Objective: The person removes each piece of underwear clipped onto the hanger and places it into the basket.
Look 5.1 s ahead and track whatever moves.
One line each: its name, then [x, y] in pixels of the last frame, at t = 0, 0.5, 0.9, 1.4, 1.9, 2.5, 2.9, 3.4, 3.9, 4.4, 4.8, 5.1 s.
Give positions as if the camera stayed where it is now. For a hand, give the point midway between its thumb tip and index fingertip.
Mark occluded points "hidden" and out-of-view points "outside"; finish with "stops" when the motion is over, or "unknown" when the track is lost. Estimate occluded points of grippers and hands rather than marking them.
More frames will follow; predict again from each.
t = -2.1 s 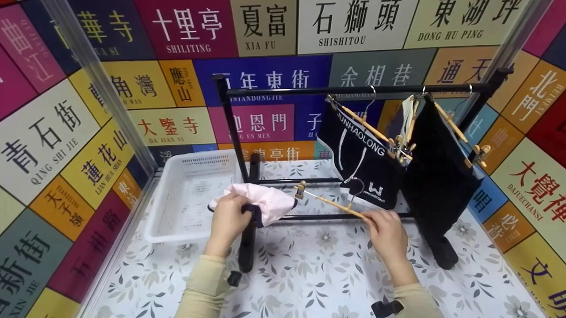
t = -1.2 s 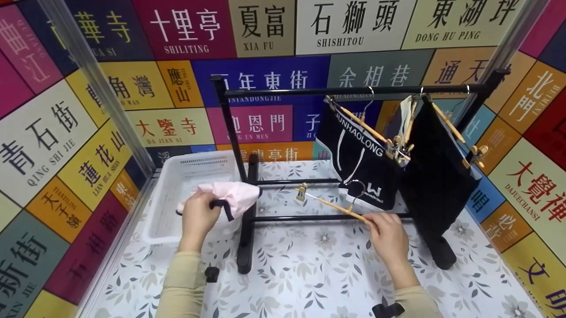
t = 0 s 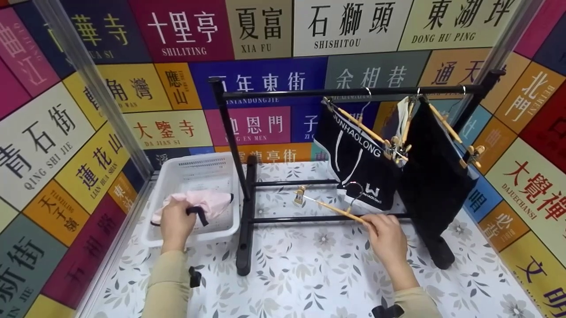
pink underwear with dark trim: [198, 204] [205, 219] [200, 220] stops
wooden clip hanger: [348, 215] [347, 214] [341, 209] [340, 200] [342, 191] [341, 182] [338, 173] [340, 164] [339, 158] [333, 150] [330, 142] [327, 135]
left hand: [198, 207] [201, 209] [208, 212] [215, 215] [221, 218] [228, 220] [236, 220] [248, 223] [261, 223] [272, 227] [280, 230] [286, 235]
right hand: [367, 215] [367, 215] [363, 210] [362, 200] [365, 190] [365, 181] [362, 173] [363, 165] [362, 158] [357, 149] [353, 142] [351, 134]

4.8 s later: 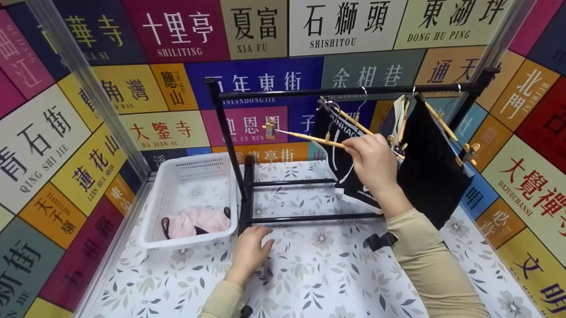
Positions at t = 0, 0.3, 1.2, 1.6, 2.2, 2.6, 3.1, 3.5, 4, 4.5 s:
wooden clip hanger: [326, 141] [323, 135] [316, 119] [313, 120] [314, 125] stops
black boxer briefs with white lettering: [347, 164] [347, 164] [347, 164] [347, 164] [347, 164] [347, 164] [347, 164] [347, 164] [362, 164] [361, 164]
left hand: [278, 230] [284, 235] [295, 239] [297, 240] [299, 239] [300, 238] [303, 234] [305, 233] [308, 229] [309, 226]
right hand: [350, 141] [347, 133] [339, 119] [335, 120] [334, 129] [335, 132] [339, 131] [352, 125] [368, 124] [375, 131]

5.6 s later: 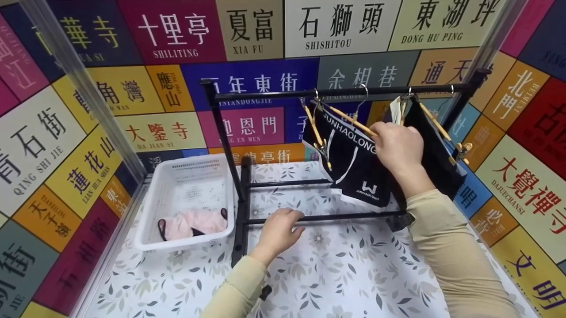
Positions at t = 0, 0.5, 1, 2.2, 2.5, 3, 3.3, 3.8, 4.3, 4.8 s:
wooden clip hanger: [356, 123] [360, 123] [369, 132] [364, 178] [356, 182] [342, 193] [335, 197] [330, 204] stops
black boxer briefs with white lettering: [354, 161] [358, 162] [364, 170] [361, 205] [355, 208] [349, 217] [345, 218] [341, 222] [340, 224] [335, 224]
left hand: [309, 217] [308, 211] [304, 210] [291, 188] [290, 185] [292, 183] [293, 183] [291, 186] [287, 194] [285, 197]
right hand: [379, 129] [385, 130] [395, 141] [389, 184] [382, 190] [369, 199] [364, 201] [359, 206] [358, 206] [356, 201]

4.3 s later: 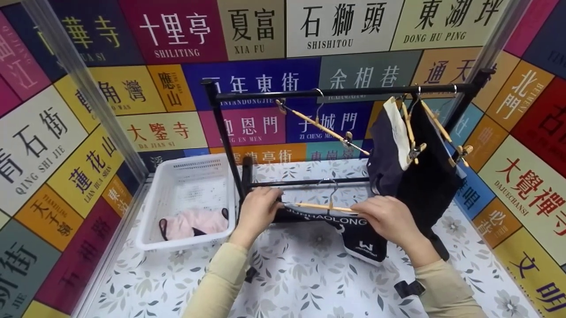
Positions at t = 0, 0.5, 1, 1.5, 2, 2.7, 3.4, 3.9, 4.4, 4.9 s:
wooden clip hanger: [330, 208] [328, 206] [324, 205] [322, 205] [321, 205] [320, 205] [318, 207] [317, 202] [316, 197] [313, 197]
black boxer briefs with white lettering: [341, 224] [336, 224] [333, 223] [331, 225] [330, 225] [328, 226] [318, 245] stops
left hand: [288, 194] [286, 198] [281, 199] [279, 200] [278, 200] [277, 201] [275, 202] [274, 200] [274, 196] [280, 193]
right hand: [359, 206] [357, 202] [352, 199] [350, 199] [348, 200] [348, 199] [346, 200] [345, 196] [344, 189] [342, 189]

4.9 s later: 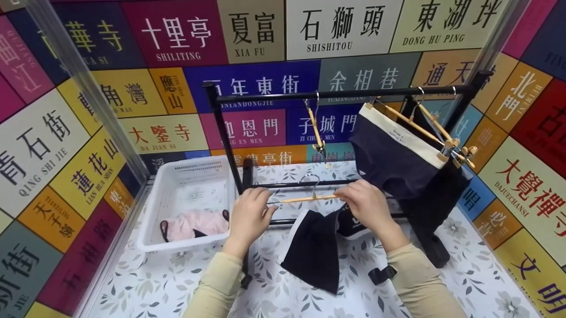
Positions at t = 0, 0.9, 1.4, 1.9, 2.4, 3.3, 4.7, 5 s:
black boxer briefs with white lettering: [320, 243] [321, 245] [321, 245] [321, 246] [322, 246] [322, 246] [322, 246] [327, 253]

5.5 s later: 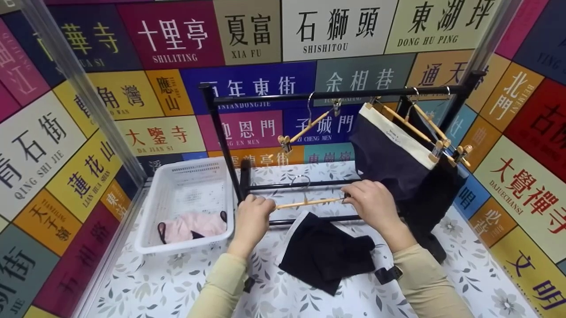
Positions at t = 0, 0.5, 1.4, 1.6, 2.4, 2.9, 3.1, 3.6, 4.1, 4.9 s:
wooden clip hanger: [306, 203] [306, 205] [309, 208] [310, 209] [314, 212] [324, 214] [328, 215] [341, 216] [349, 218] [351, 220]
left hand: [278, 203] [278, 204] [282, 207] [282, 208] [286, 209] [290, 207] [292, 207] [297, 211] [307, 224] [319, 237]
right hand: [348, 191] [347, 194] [335, 199] [334, 201] [337, 206] [344, 208] [348, 211] [360, 213] [367, 217] [371, 221]

